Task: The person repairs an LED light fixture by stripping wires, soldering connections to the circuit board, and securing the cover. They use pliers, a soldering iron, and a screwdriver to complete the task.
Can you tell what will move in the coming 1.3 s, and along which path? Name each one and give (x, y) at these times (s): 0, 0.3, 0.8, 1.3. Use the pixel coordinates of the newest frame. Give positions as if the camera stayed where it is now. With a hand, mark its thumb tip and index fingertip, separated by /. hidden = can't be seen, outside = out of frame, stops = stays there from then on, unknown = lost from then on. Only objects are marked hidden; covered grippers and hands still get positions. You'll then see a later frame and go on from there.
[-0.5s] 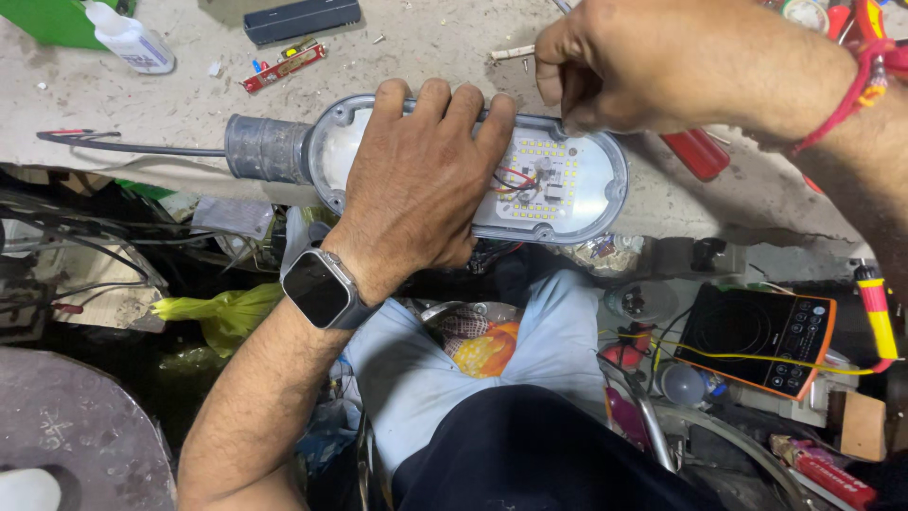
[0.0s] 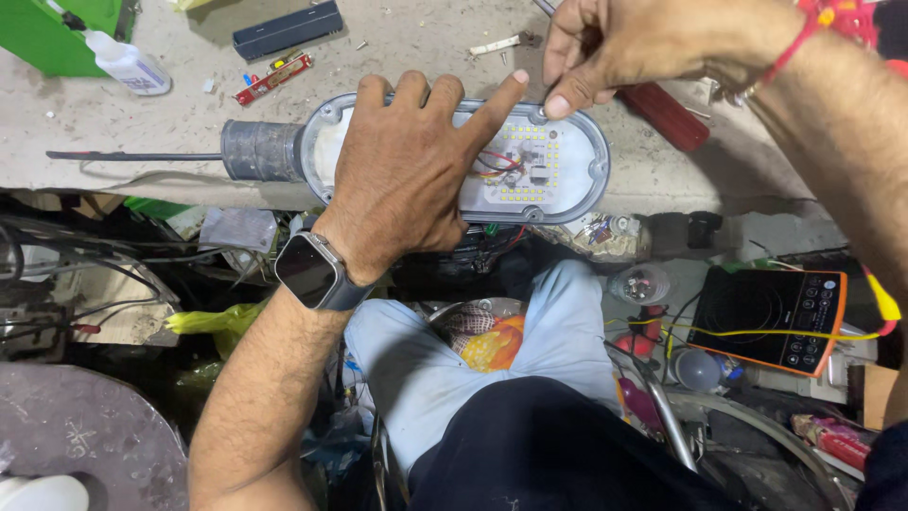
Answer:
red-handled screwdriver: (641, 97) (633, 81) (651, 53) (667, 28)
left hand: (444, 197)/(518, 71) (484, 231)/(505, 93) (509, 230)/(536, 77) (503, 237)/(524, 96)
right hand: (561, 115)/(562, 91) (650, 125)/(695, 96) (749, 61)/(776, 61) (776, 32)/(806, 24)

